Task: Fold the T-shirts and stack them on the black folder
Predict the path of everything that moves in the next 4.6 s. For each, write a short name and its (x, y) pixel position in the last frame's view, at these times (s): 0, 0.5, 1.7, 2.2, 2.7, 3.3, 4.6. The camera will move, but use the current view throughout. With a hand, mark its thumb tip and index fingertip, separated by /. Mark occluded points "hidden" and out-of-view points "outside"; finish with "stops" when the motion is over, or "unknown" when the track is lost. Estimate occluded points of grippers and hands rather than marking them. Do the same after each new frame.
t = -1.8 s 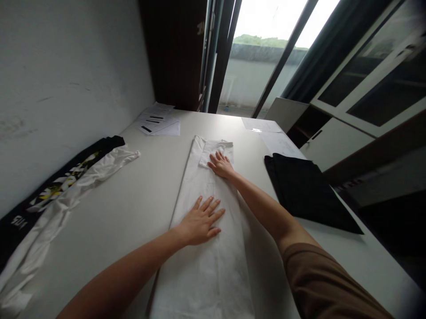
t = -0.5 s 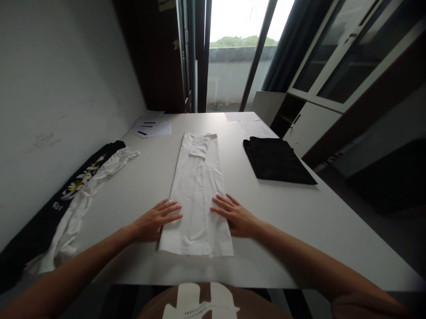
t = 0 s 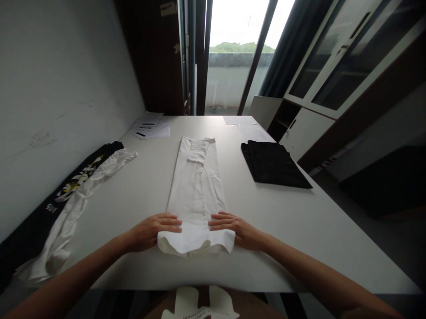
white T-shirt, thicker fabric: (197, 188) (197, 222) (192, 191) stops
left hand: (170, 234)/(185, 232) (157, 213)/(175, 221) (170, 161)/(170, 163) (191, 174)/(190, 166) (186, 172)/(187, 164) (189, 211)/(187, 190) (179, 192)/(176, 177)
right hand: (223, 235)/(209, 230) (231, 211)/(214, 226) (209, 160)/(209, 163) (194, 173)/(195, 165) (195, 171)/(198, 162) (195, 184)/(198, 171) (202, 209)/(204, 186)

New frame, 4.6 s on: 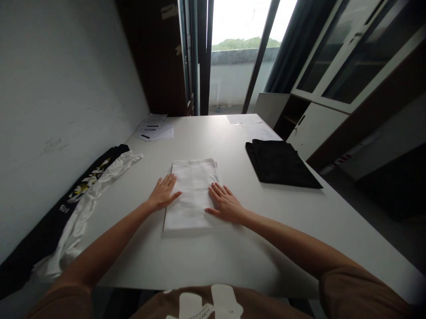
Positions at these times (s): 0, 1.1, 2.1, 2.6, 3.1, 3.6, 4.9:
white T-shirt, thicker fabric: (194, 191) (194, 191) (194, 191) (193, 190) (197, 189) (227, 185) (243, 193)
left hand: (182, 193)/(180, 178) (185, 170)/(181, 161) (187, 168)/(182, 161) (179, 183)/(173, 171) (185, 178)/(185, 175) (205, 173)/(206, 167) (216, 176)/(216, 165)
right hand: (205, 210)/(207, 187) (206, 166)/(206, 159) (208, 165)/(211, 159) (213, 184)/(214, 178) (213, 187)/(207, 177) (240, 180)/(234, 168) (249, 181)/(246, 170)

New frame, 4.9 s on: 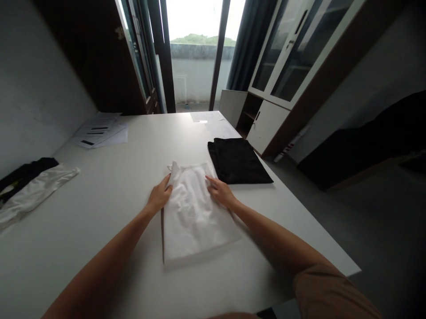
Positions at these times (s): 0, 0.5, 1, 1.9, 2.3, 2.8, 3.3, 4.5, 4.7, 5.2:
white T-shirt, thicker fabric: (194, 208) (222, 160) (238, 158) (242, 158) (240, 157) (234, 158) stops
white T-shirt, thin fabric: (27, 195) (27, 195) (27, 195) (27, 195) (27, 195) (27, 195) (27, 195) (55, 224) (105, 208) (159, 206)
left hand: (172, 185)/(172, 172) (199, 142)/(199, 131) (225, 165)/(221, 154) (227, 176)/(228, 175) (200, 185)/(202, 186) (189, 188)/(194, 187) (189, 188)/(194, 188) (112, 188)/(113, 186) (153, 185)/(153, 182) (172, 181)/(171, 179)
right hand: (208, 185)/(204, 174) (241, 144)/(239, 133) (254, 156)/(254, 151) (216, 160)/(223, 154) (218, 157)/(222, 155) (215, 158)/(217, 156) (213, 154)/(214, 151) (190, 161)/(194, 158) (183, 162)/(185, 161) (178, 166)/(179, 164)

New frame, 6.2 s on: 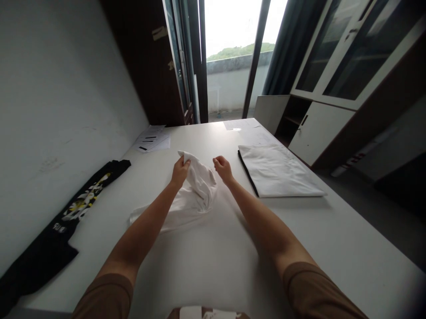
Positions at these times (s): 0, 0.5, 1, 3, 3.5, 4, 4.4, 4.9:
white T-shirt, thin fabric: (190, 198) (193, 202) (197, 198) (149, 182) (33, 188) (162, 277) (192, 238) (189, 226)
left hand: (194, 162)/(194, 159) (201, 178)/(203, 177) (203, 180)/(203, 174) (47, 124)/(60, 141) unknown
right hand: (214, 159)/(214, 163) (207, 168)/(212, 169) (211, 157)/(207, 162) unknown

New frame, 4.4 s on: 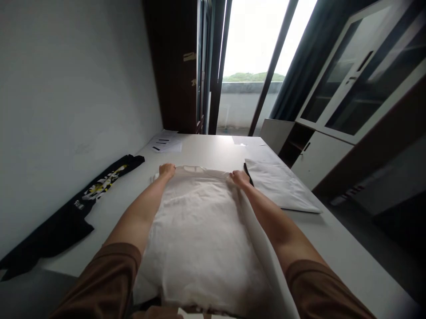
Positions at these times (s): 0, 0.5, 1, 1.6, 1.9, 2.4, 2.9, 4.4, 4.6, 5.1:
white T-shirt, thin fabric: (201, 229) (198, 219) (200, 209) (201, 204) (199, 204) (195, 205) stops
left hand: (177, 169)/(175, 168) (189, 177)/(188, 172) (192, 176)/(191, 169) (191, 172)/(190, 167) (190, 172)/(190, 166) (170, 168)/(168, 167) (172, 169)/(167, 164) (185, 242)/(193, 220) (188, 254)/(200, 230) (237, 281)/(251, 259)
right hand: (231, 174)/(233, 176) (206, 180)/(205, 177) (214, 173)/(212, 169) (228, 171)/(229, 166) (231, 178)/(231, 173) (227, 173)/(230, 169) (221, 174)/(223, 170) (205, 228)/(201, 210) (217, 204)/(216, 193) (242, 169)/(241, 170)

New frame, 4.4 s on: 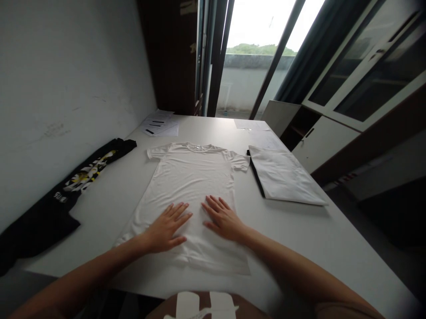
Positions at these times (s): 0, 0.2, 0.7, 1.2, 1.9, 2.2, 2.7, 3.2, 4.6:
left hand: (184, 238)/(193, 215) (188, 251)/(201, 227) (242, 283)/(257, 260) (253, 285)/(267, 264) (249, 271)/(253, 268) (250, 270)/(252, 268) (249, 269)/(252, 263) (248, 265)/(255, 247) (188, 149)/(184, 144)
right hand: (206, 223)/(201, 203) (218, 196)/(218, 184) (247, 158)/(245, 158) (244, 158)/(249, 157) (241, 160)/(243, 157) (241, 162)/(239, 156) (244, 162)/(240, 160) (242, 160)/(242, 157) (212, 155)/(215, 149)

